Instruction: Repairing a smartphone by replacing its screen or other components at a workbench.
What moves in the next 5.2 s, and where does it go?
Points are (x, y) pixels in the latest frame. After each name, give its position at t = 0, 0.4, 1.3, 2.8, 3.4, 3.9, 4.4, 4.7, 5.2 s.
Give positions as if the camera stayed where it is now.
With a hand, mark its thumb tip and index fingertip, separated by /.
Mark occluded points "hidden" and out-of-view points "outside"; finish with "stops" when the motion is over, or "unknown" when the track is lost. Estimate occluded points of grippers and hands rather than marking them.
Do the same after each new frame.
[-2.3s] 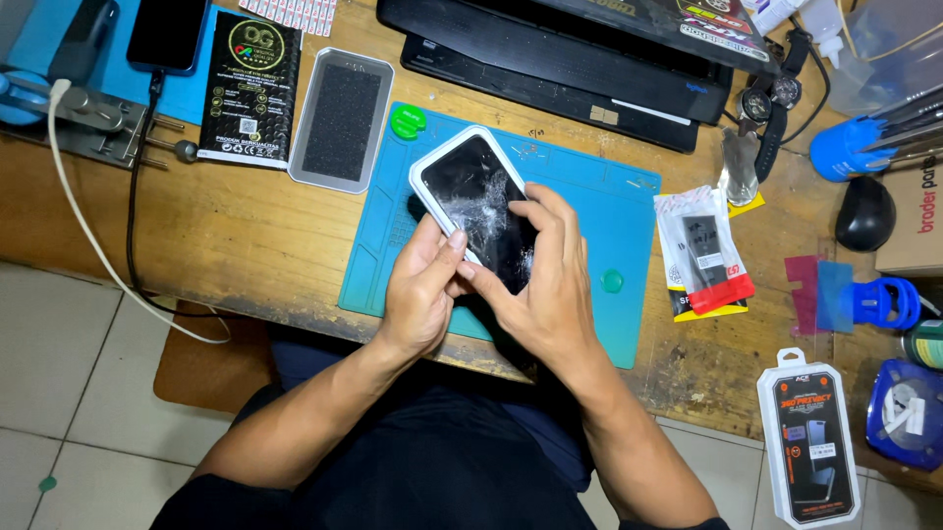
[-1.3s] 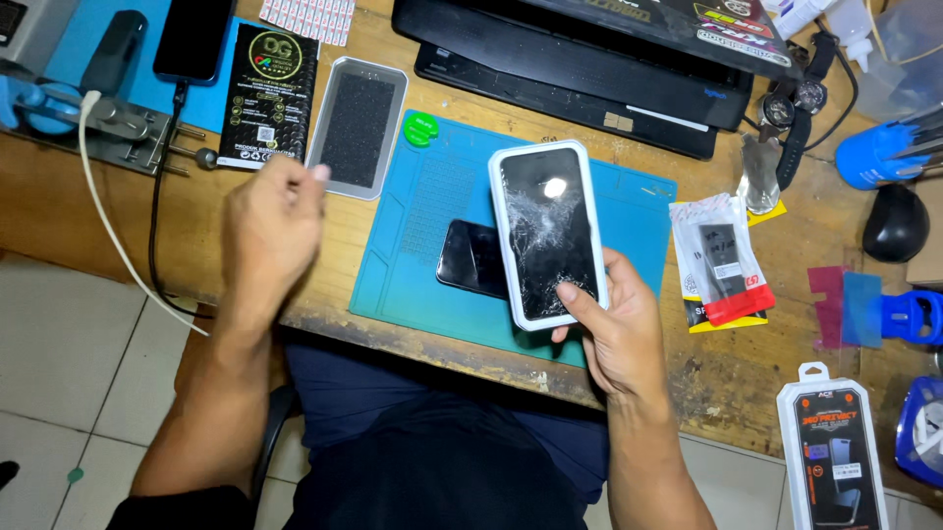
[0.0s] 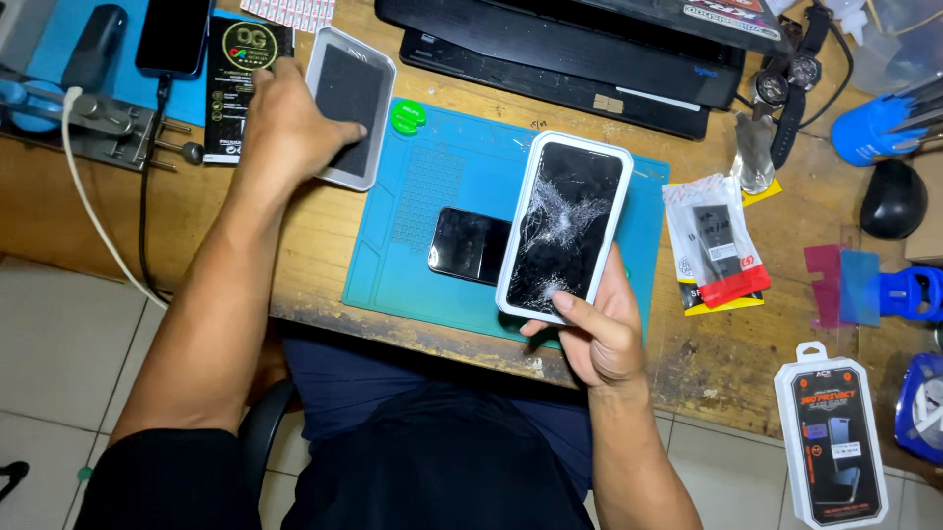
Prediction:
white tray with cracked phone screen: (564, 228) (540, 226) (485, 266) hidden hidden hidden hidden hidden hidden
foam-lined box lid with red XR label: (348, 107) (283, 113) (470, 212) (449, 296) (461, 277) (467, 282) (462, 299) (479, 264) (455, 276)
left hand: (364, 131)/(295, 72) (287, 125)/(327, 86) (518, 228)/(419, 138) (448, 207)/(443, 247) (409, 189)/(412, 233) (410, 192)/(414, 238) (424, 211)/(419, 256) (412, 224)/(435, 217) (424, 238)/(443, 208)
right hand: (553, 295)/(572, 225) (555, 277)/(554, 216) (500, 264)/(493, 211) (490, 326)/(467, 286) (528, 303)/(506, 289) (531, 311)/(512, 300) (528, 310)/(506, 323) (549, 300)/(522, 296) (486, 334)/(483, 304)

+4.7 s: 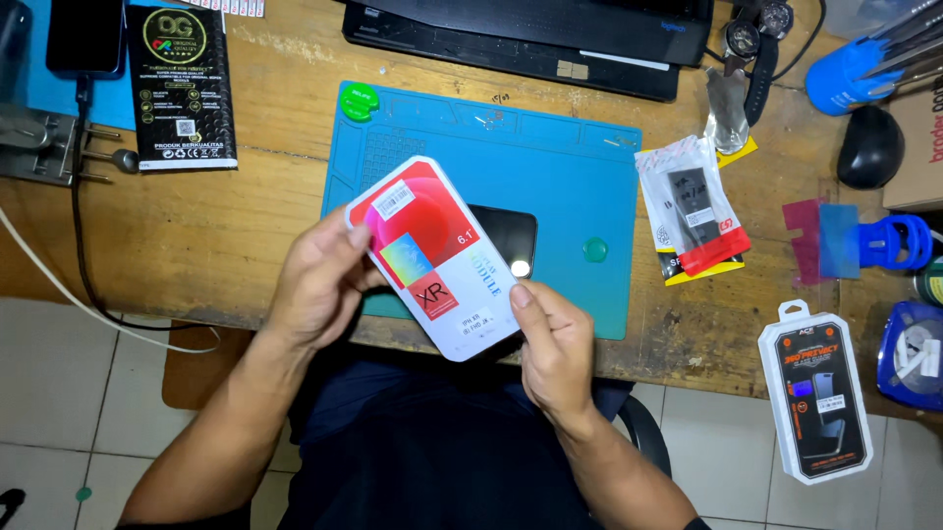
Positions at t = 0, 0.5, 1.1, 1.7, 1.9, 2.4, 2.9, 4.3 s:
foam-lined box lid with red XR label: (436, 259) (408, 275) (433, 301) (409, 265) (401, 254) hidden hidden hidden
bunch of white, red and yellow parts pouches: (693, 208) (693, 208) (693, 208) (695, 210) (726, 204) (470, 227) (472, 234) (624, 116)
left hand: (365, 221)/(392, 211) (378, 235)/(399, 200) (406, 294)/(433, 283) (380, 257)/(405, 245) (371, 243)/(395, 228) (431, 225)/(447, 208) (465, 239)/(466, 222) (338, 226)/(343, 211)
right hand: (517, 289)/(489, 286) (450, 333)/(447, 300) (590, 255)/(583, 239) (675, 243)/(726, 220) (705, 229)/(751, 206) (476, 260)/(525, 209) (496, 263)/(506, 218) (664, 102)/(667, 44)

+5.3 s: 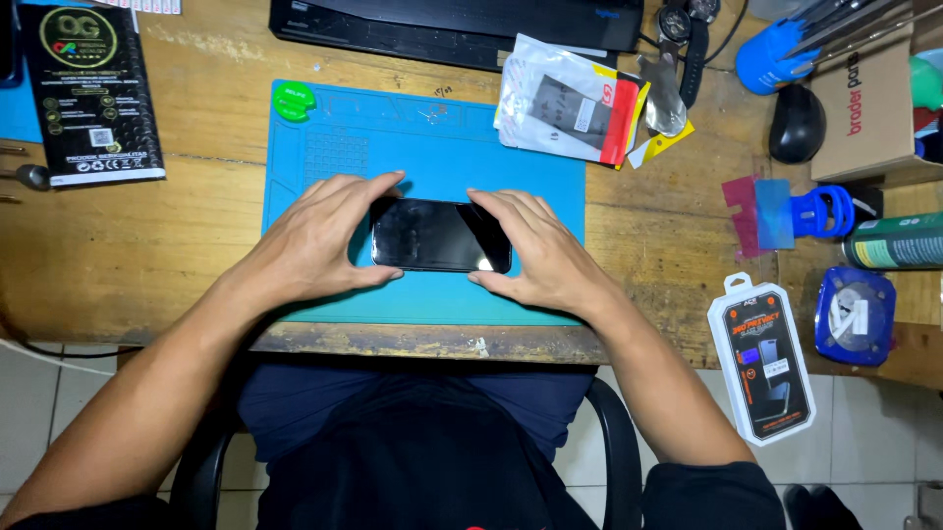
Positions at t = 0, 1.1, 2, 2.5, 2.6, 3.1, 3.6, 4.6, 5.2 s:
black smartphone: (441, 236) (419, 238) (436, 246) (443, 242) stops
bunch of white, red and yellow parts pouches: (570, 107) (570, 107) (570, 107) (570, 107) (570, 107) (564, 100) (582, 100) (677, 176) (663, 186)
black OG screen protector packet: (91, 94) (82, 73) hidden hidden hidden hidden hidden hidden hidden
left hand: (389, 274)/(401, 179) (153, 125)/outside (411, 310)/(425, 180) (406, 291)/(422, 187) stops
right hand: (477, 273)/(475, 193) (437, 278)/(431, 199) (461, 283)/(453, 214) (483, 242)/(490, 156) (529, 183)/(557, 89) (575, 148)/(591, 63) (591, 143)/(610, 73) (649, 204)/(735, 181) (542, 241)/(549, 217)

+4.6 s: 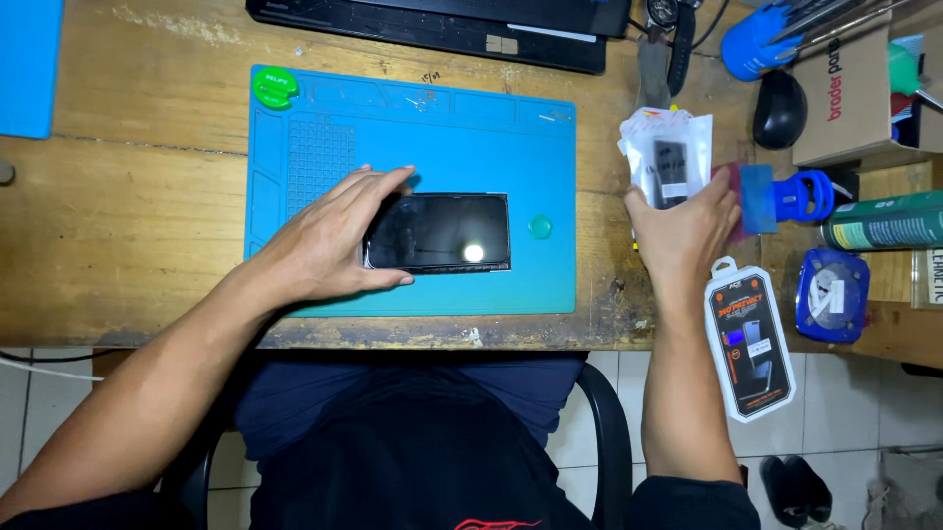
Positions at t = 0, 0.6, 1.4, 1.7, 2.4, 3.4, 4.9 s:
black smartphone: (438, 231) (438, 231) (438, 231) (438, 231) (438, 231) (437, 237) (399, 126)
small round green disc: (541, 227) (539, 225) (482, 101) stops
white and black privacy glass box: (748, 342) (748, 342) (748, 342) (748, 342) (748, 342) (743, 342) (416, 265)
left hand: (403, 286)/(414, 176) (404, 285)/(409, 175) (409, 286)/(408, 169) (408, 285)/(409, 171) (410, 288)/(410, 173) (419, 288)/(422, 179) (386, 311)/(379, 218)
right hand: (639, 192)/(722, 168) (534, 231)/(541, 207) (534, 79)/(552, 60) (630, 75)/(662, 87) outside (698, 362)/(788, 307) (458, 304)/(452, 220)

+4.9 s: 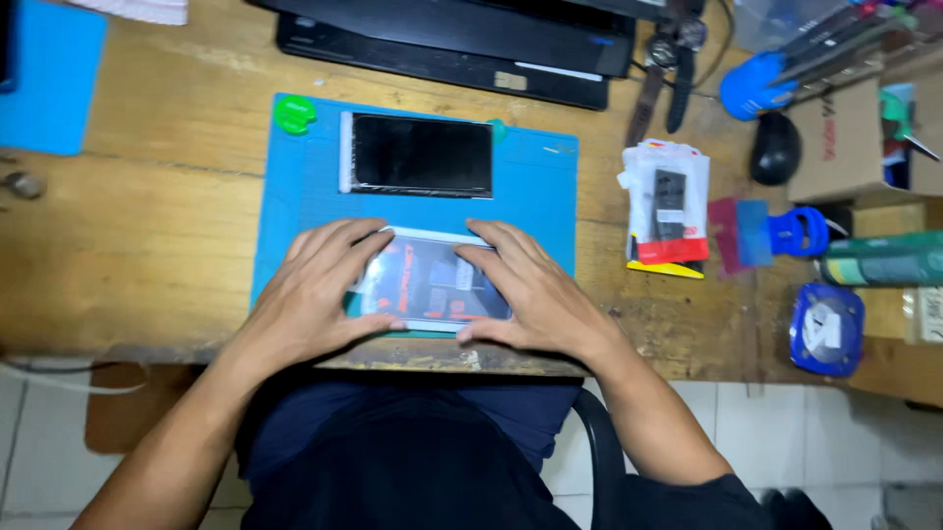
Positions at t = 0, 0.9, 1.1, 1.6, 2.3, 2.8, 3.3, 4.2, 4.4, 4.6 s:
white and black privacy glass box: (432, 280) (447, 266) (452, 265) (446, 268) (447, 266) (446, 265) (443, 263) (421, 275) (416, 272) (416, 269)
thin metal pry tool: hidden hidden (655, 240) (489, 355) (558, 264) (489, 209) (439, 152) (484, 254) (473, 250) (474, 248)
left hand: (399, 323)/(398, 232) (399, 325)/(381, 204) (405, 326)/(393, 214) (457, 367)/(456, 363) (381, 272)/(362, 239) (383, 251)/(370, 212) (374, 254)/(371, 211) (391, 283)/(391, 255) stops
right hand: (469, 319)/(467, 237) (892, 146)/(893, 145) (726, 214)/(716, 220) (536, 346)/(523, 318) (538, 269)/(543, 257) (457, 226)/(470, 215) (420, 197)/(420, 181) (441, 281)/(463, 256) (428, 278)/(451, 255) (428, 271)/(452, 252)

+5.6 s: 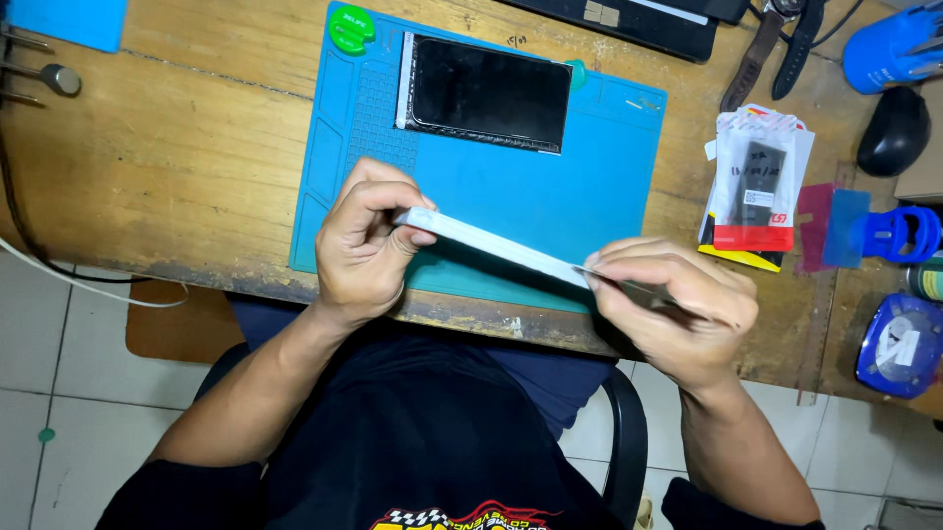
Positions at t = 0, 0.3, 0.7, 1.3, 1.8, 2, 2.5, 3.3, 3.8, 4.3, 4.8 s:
white and black privacy glass box: (498, 247) (510, 251) (502, 241) (481, 284) (474, 285) (482, 271) (481, 263) (414, 233) stops
thin metal pry tool: (656, 299) (699, 333) (684, 298) (635, 352) (622, 355) (659, 346) (648, 319) (452, 197) (446, 192) (448, 200) (450, 177)
left hand: (430, 227)/(426, 208) (424, 224)/(420, 205) (409, 208)/(411, 190) (399, 311)/(404, 302) (394, 318)/(399, 310) (410, 273)/(413, 266) (413, 229)/(428, 220) (419, 234)/(399, 212) (423, 232)/(403, 211) (425, 234)/(402, 210) (434, 246)/(401, 213)
right hand: (585, 282)/(598, 271) (633, 303)/(650, 298) (616, 287)/(638, 280) (590, 344)/(613, 338) (582, 351)/(603, 349) (597, 331)/(619, 328) (577, 293)/(605, 291) (411, 218)/(408, 224) (403, 209)/(399, 218) (405, 211)/(401, 213) (411, 213)/(412, 225)

